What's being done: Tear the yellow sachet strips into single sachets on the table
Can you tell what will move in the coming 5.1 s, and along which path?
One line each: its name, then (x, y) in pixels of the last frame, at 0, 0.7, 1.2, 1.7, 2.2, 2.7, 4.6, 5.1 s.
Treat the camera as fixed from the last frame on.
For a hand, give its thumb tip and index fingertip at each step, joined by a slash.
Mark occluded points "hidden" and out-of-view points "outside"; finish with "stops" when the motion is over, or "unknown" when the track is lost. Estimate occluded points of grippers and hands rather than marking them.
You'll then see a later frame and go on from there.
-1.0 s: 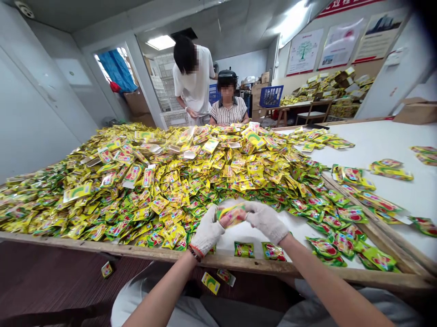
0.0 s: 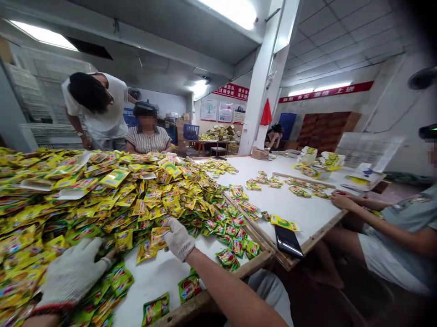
small bunch of yellow sachets: (159, 236) (145, 253) (142, 259) (142, 262) (139, 260) (136, 262) (137, 258) (141, 257)
left hand: (113, 247)/(107, 245) (135, 258)/(137, 261) (145, 267)/(136, 271) (142, 270)/(136, 265) (137, 267)/(129, 258) (133, 266)/(126, 254) (138, 261)/(131, 273) (141, 264)/(132, 272)
right hand: (163, 232)/(162, 229) (145, 254)/(150, 249) (141, 263)/(144, 254) (137, 268)/(141, 261) (140, 251)/(151, 234) (132, 261)/(137, 237) (131, 257)/(133, 256) (129, 262)/(132, 262)

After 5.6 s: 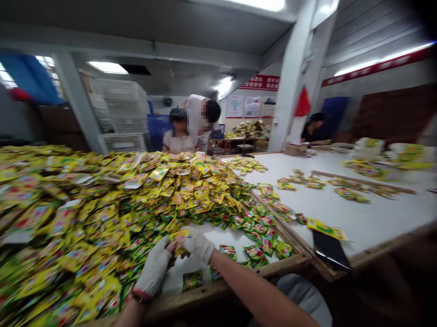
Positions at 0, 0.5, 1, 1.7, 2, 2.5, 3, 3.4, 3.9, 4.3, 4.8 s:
small bunch of yellow sachets: (180, 239) (191, 233) (200, 215) (197, 236) (195, 235) (195, 235) hidden hidden hidden hidden hidden
yellow snack pouch with white flap: (158, 174) (157, 176) (165, 201) (181, 246) (185, 248) (184, 247) (181, 244) (199, 221) hidden hidden hidden
pair of small yellow sachets: hidden hidden hidden hidden hidden hidden hidden hidden (181, 233) (193, 237) (181, 237)
left hand: (179, 241)/(173, 250) (163, 194)/(158, 192) unknown
right hand: (174, 239)/(175, 243) (187, 232)/(189, 232) (198, 217)/(196, 212) (195, 235)/(196, 233) (194, 234)/(194, 231) (195, 237)/(194, 237) (189, 239)/(190, 245) (209, 222)/(208, 224) (183, 238)/(186, 233) (195, 231)/(198, 233) (185, 230)/(188, 231)

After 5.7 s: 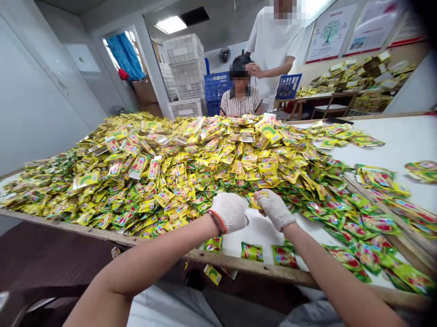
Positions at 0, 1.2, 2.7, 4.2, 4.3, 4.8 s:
yellow and red snack pouch: hidden (241, 214) (411, 122) hidden hidden hidden
small bunch of yellow sachets: hidden hidden hidden (246, 194) (241, 196) (235, 196)
left hand: (249, 214)/(242, 212) (243, 224)/(240, 213) (200, 179)/(199, 177) (214, 197)/(215, 193) (212, 194)/(212, 190) (232, 203)/(224, 204)
right hand: (255, 192)/(256, 197) (249, 202)/(250, 200) (290, 177)/(283, 179) (246, 192)/(249, 188) (244, 193)/(249, 191) (242, 196)/(248, 191)

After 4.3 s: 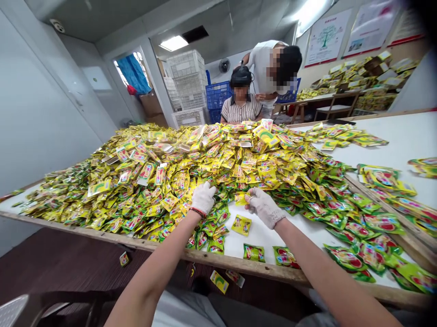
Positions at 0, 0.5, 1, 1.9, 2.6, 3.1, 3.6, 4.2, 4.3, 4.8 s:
small bunch of yellow sachets: (242, 198) (236, 198) (234, 205) (233, 210) (237, 205) (242, 204) (250, 208) (251, 206) (254, 198) (242, 199)
yellow snack pouch with red print: (160, 174) (160, 174) (160, 174) (160, 174) (160, 173) (223, 194) (234, 212) (235, 208) (230, 203) (230, 204)
left hand: (214, 197)/(214, 193) (233, 205)/(225, 206) (228, 202)/(234, 202) (233, 209)/(232, 210) (165, 176)/(156, 173) (229, 201)/(221, 195) (236, 223)/(236, 204) (234, 219)/(231, 199) (233, 213)/(230, 199) (234, 208)/(236, 210)
right hand: (244, 196)/(249, 193) (242, 198)/(248, 194) (239, 201)/(239, 195) (235, 207)/(232, 203) (242, 203)/(240, 204) (247, 203)/(243, 201) (254, 201)/(249, 204) (255, 200)/(250, 202) (259, 195)/(252, 195) (239, 203)/(238, 200)

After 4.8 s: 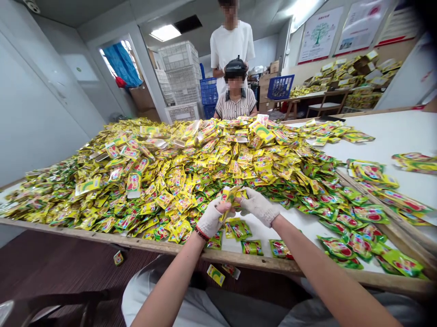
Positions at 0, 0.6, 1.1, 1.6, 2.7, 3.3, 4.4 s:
yellow snack pouch with red print: (227, 200) (229, 203) (235, 207) (235, 202) (306, 128) (386, 161) (386, 161)
small bunch of yellow sachets: hidden hidden hidden hidden hidden (249, 192) (241, 199)
left hand: (231, 204)/(234, 206) (232, 212)/(227, 203) (231, 215)/(231, 200) (232, 213)/(230, 195) (225, 194)/(224, 196) (240, 201)/(243, 195) (238, 195)/(233, 200)
right hand: (235, 199)/(234, 196) (240, 196)/(241, 194) (241, 202)/(241, 203) (241, 199)/(241, 200) (304, 166)/(287, 165) (258, 199)/(256, 200) (245, 195)/(255, 198)

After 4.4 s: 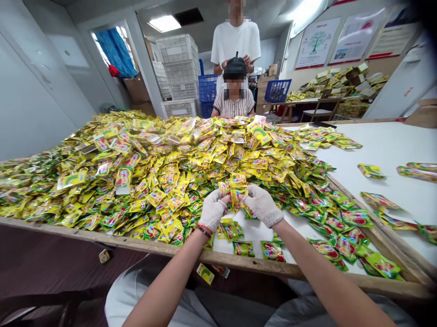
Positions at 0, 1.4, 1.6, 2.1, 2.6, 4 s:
small bunch of yellow sachets: (236, 199) (241, 202) (250, 195) (248, 200) (244, 200) hidden
yellow and red snack pouch: hidden (201, 135) (218, 157) (229, 205) (230, 206) (413, 114)
left hand: (232, 196)/(227, 200) (212, 143)/(204, 140) (216, 167)/(209, 157) (230, 215)/(225, 201) (232, 215)/(227, 202) (220, 185)/(220, 186)
right hand: (240, 195)/(249, 199) (239, 196)/(238, 194) (248, 190)/(247, 191) (248, 195)/(248, 201) (244, 200)/(244, 202) (283, 177)/(276, 179)

